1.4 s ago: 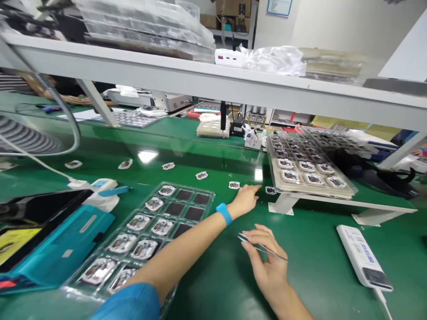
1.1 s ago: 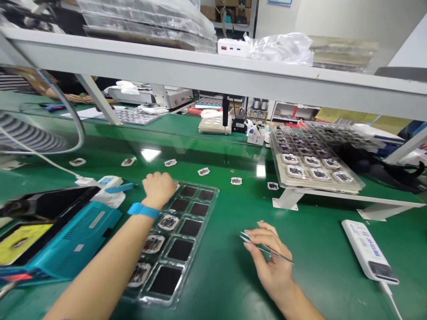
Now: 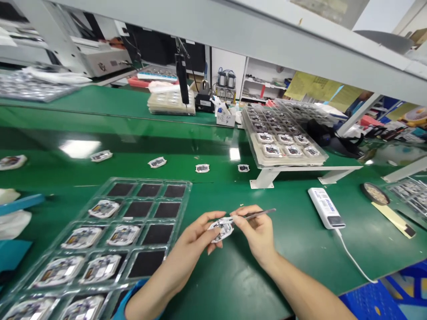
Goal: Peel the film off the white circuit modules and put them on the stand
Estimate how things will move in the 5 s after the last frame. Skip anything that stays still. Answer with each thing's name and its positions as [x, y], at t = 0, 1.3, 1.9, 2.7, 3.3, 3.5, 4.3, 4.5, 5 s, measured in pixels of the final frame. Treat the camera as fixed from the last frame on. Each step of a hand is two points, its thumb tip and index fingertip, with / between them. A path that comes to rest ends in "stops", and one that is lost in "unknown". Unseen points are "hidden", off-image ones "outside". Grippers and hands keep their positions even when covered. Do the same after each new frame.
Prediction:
metal tweezers: [251, 214] [252, 225] [247, 218] [250, 218] [250, 222] [250, 225] [259, 215] [256, 220] [252, 225]
left hand: [225, 223]/[225, 216] [222, 223]/[225, 227] [223, 222]/[225, 232] [225, 226]/[227, 227] [223, 226]/[226, 226] [222, 223]/[225, 226] [230, 234]/[225, 224] [232, 235]/[225, 225] [229, 233]/[222, 225]
right hand: [235, 218]/[239, 214] [230, 229]/[233, 229] [231, 226]/[233, 224] [232, 221]/[234, 222] [231, 223]/[233, 225] [231, 226]/[232, 228] [242, 217]/[245, 215] [236, 221]/[239, 221] [233, 224]/[234, 226]

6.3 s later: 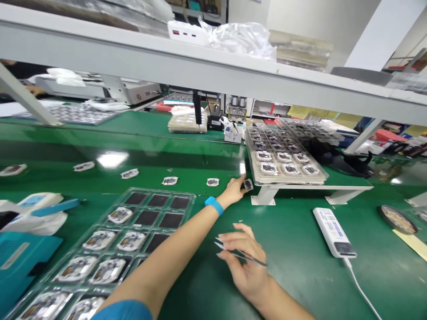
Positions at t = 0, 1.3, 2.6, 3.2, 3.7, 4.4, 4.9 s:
metal tweezers: [242, 253] [244, 247] [241, 248] [243, 241] stops
white circuit module: [248, 185] [221, 185] stops
white circuit module: [120, 215] [163, 215] [208, 248] [207, 252] [208, 250] [208, 251] [210, 247]
left hand: [251, 186]/[250, 179] [172, 212]/[172, 206] [217, 236]/[221, 241] [217, 236]/[222, 244] [219, 238]/[221, 247] [219, 239]/[221, 248] [218, 239]/[222, 244]
right hand: [221, 251]/[223, 252] [226, 247]/[227, 246] [220, 248]/[221, 249] [223, 244]/[224, 245] stops

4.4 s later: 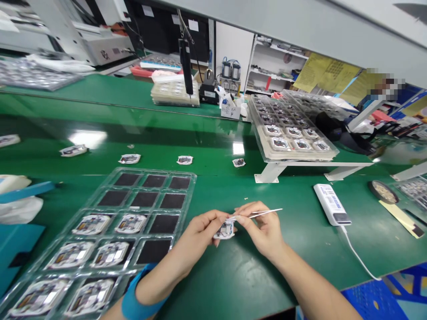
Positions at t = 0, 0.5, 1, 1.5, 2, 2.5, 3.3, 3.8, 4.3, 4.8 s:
metal tweezers: [257, 213] [255, 215] [256, 215] [255, 214] [257, 227] [257, 223] [250, 239] [255, 226] [258, 207] [256, 212]
white circuit module: [225, 228] [227, 225] [227, 226] [227, 225] [232, 186] hidden hidden hidden hidden hidden
white circuit module: [92, 224] [92, 224] [92, 224] [92, 224] [92, 224] [92, 224] [87, 227] [132, 213] [228, 220] [225, 226]
left hand: [231, 216]/[233, 224] [230, 216]/[233, 220] [231, 216]/[233, 217] [235, 228]/[233, 212] [232, 192]/[232, 182] [270, 161]/[270, 155] [93, 226]/[84, 229] [147, 206]/[146, 200] [233, 214]/[234, 209] [229, 211]/[233, 215]
right hand: [237, 217]/[239, 218] [236, 218]/[237, 219] [236, 218]/[238, 218] [238, 215]/[239, 216] [238, 226]/[239, 226] [242, 220]/[240, 222] [230, 240]/[229, 243] [237, 227]/[237, 226] [242, 209]/[244, 207] [238, 216]/[240, 215]

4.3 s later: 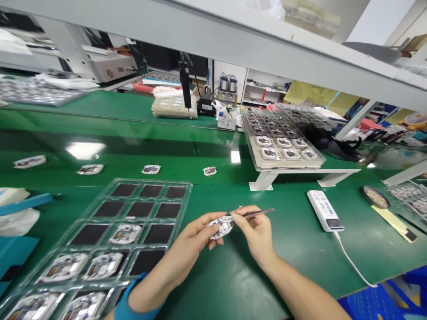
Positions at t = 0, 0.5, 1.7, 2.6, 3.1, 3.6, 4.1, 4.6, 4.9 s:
metal tweezers: [250, 214] [247, 219] [246, 222] [248, 220] [245, 226] [247, 221] [250, 236] [239, 246] [244, 248]
white circuit module: [221, 228] [218, 233] [216, 236] [219, 233] [218, 235] [219, 232] [214, 209] hidden hidden
left hand: [226, 222]/[228, 217] [221, 218]/[226, 223] [224, 223]/[226, 232] [223, 230]/[227, 227] [222, 227]/[228, 228] [228, 241]/[225, 220] [222, 214]/[217, 205] unknown
right hand: [234, 216]/[237, 215] [230, 223]/[232, 223] [226, 228]/[228, 227] [230, 222]/[231, 224] [226, 229]/[226, 231] [230, 222]/[230, 224] [231, 235]/[231, 236] [225, 242]/[224, 242] [226, 239]/[224, 239]

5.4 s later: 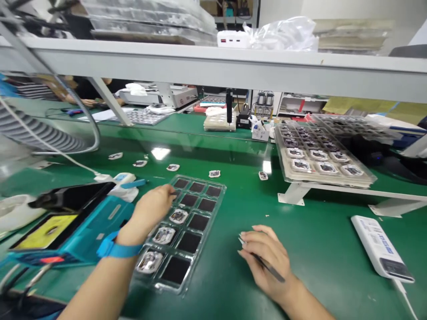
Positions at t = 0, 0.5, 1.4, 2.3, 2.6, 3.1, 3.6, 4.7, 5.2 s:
metal tweezers: [262, 260] [260, 256] [283, 226] [275, 223] [274, 223] [274, 246] [275, 227] [274, 225] [273, 230]
white circuit module: [178, 216] [179, 216] [245, 226] [247, 231] stops
left hand: [177, 194]/[180, 194] [183, 216]/[175, 214] [253, 226]/[253, 220] [249, 220]/[253, 225] [249, 221]/[252, 228] [249, 221]/[251, 230] [248, 223]/[251, 231] stops
right hand: [246, 250]/[242, 253] [245, 248]/[240, 251] [267, 223]/[271, 222] [258, 221]/[261, 222] [258, 224]/[259, 225] [252, 237]/[251, 238] [257, 226]/[259, 226] [256, 225]/[257, 226] [254, 226]/[255, 228]

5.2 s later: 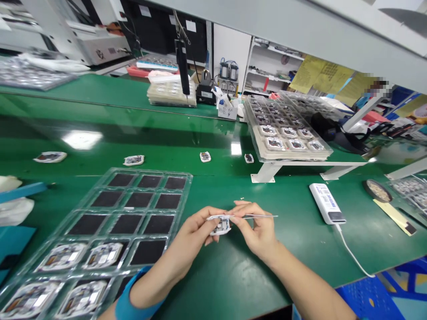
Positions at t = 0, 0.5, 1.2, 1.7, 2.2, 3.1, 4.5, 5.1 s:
metal tweezers: [253, 216] [253, 212] [238, 244] hidden hidden [229, 242] [251, 210] [252, 234]
white circuit module: [220, 225] [223, 222] [222, 169] hidden hidden hidden hidden hidden
white circuit module: [63, 256] [63, 256] [63, 256] [63, 256] [63, 256] [40, 270] [220, 227] [214, 230]
left hand: [225, 216]/[228, 218] [232, 233]/[229, 214] [233, 176]/[227, 165] unknown
right hand: [232, 217]/[233, 219] [234, 214]/[235, 215] [216, 246]/[219, 245] unknown

